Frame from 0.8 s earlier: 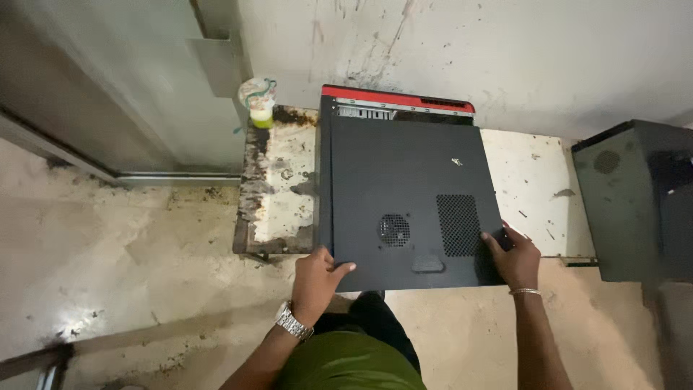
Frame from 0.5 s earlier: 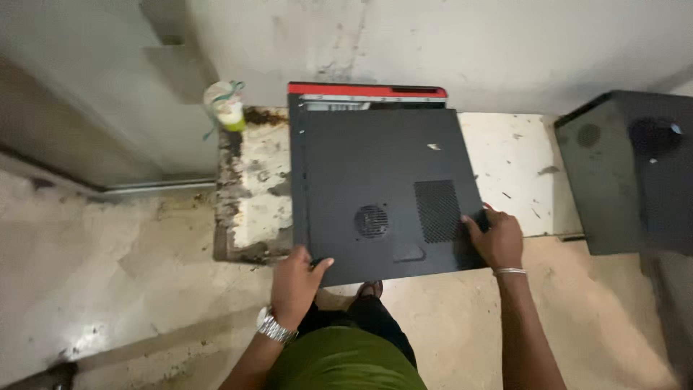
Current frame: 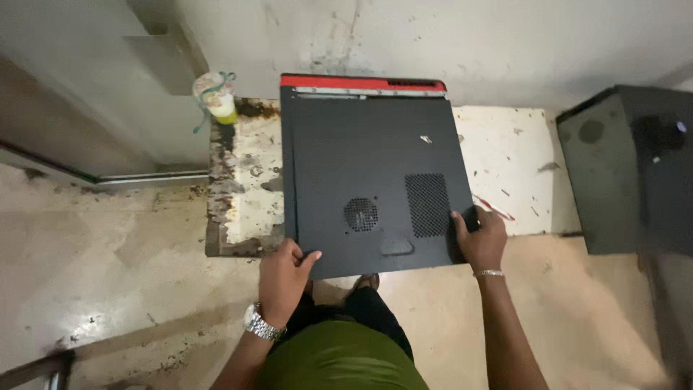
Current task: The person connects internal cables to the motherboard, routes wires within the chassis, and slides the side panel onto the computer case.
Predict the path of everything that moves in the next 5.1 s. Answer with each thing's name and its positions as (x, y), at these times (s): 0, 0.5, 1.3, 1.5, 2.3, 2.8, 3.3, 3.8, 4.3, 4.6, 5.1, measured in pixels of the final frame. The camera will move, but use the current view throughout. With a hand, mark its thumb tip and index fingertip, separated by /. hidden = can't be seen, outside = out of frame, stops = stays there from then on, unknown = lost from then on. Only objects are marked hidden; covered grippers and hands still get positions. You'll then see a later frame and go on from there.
black vented side panel: (377, 184) (373, 186) (371, 176) (365, 169) (363, 162) (368, 172) (376, 163) (383, 151) (430, 151) (452, 144) (453, 141)
black computer case with red trim: (370, 171) (370, 171) (370, 171) (370, 171) (365, 166) (364, 174) (350, 162) (335, 150) (350, 155) (355, 153) (346, 155)
yellow-handled screwdriver: hidden hidden hidden hidden hidden hidden (460, 199) (460, 199) (460, 199) (462, 197) (495, 193)
left hand: (317, 255)/(297, 266) (318, 211)/(298, 216) (359, 114)/(334, 78) (356, 110)/(332, 77) (359, 93)/(332, 76) (361, 97)/(336, 77) (345, 98)/(323, 75) (329, 95)/(307, 73) (380, 148)/(360, 119) (454, 225)/(434, 178) (452, 217)/(438, 178)
right hand: (453, 215)/(472, 211) (412, 237)/(426, 213) (334, 261)/(325, 225) (335, 255)/(322, 224) (330, 228)/(327, 216) (382, 234)/(383, 216) (389, 220)/(387, 220) (413, 211)/(415, 211) (468, 222)/(461, 218) (478, 214)/(489, 206) (518, 208)/(522, 199)

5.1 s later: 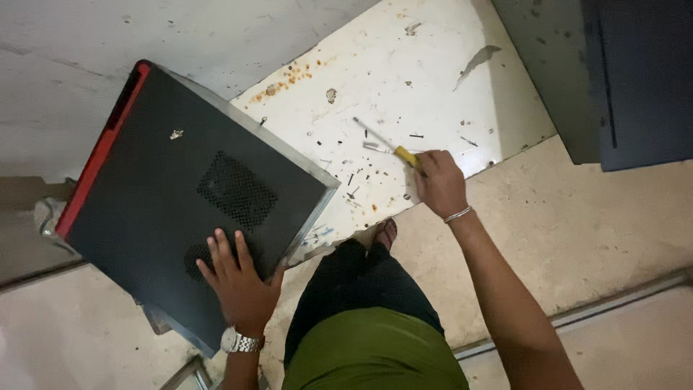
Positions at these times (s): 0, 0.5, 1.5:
black vented side panel: (195, 208) (188, 195) (212, 191)
yellow-handled screwdriver: (395, 149) (401, 146) (418, 144)
red and white toothbrush: (405, 154) (423, 142) (423, 142)
left hand: (286, 261)/(238, 232) (286, 257)/(234, 228) (315, 259)/(297, 247)
right hand: (417, 169)/(417, 156) (411, 157)/(412, 147) (363, 187)/(363, 191)

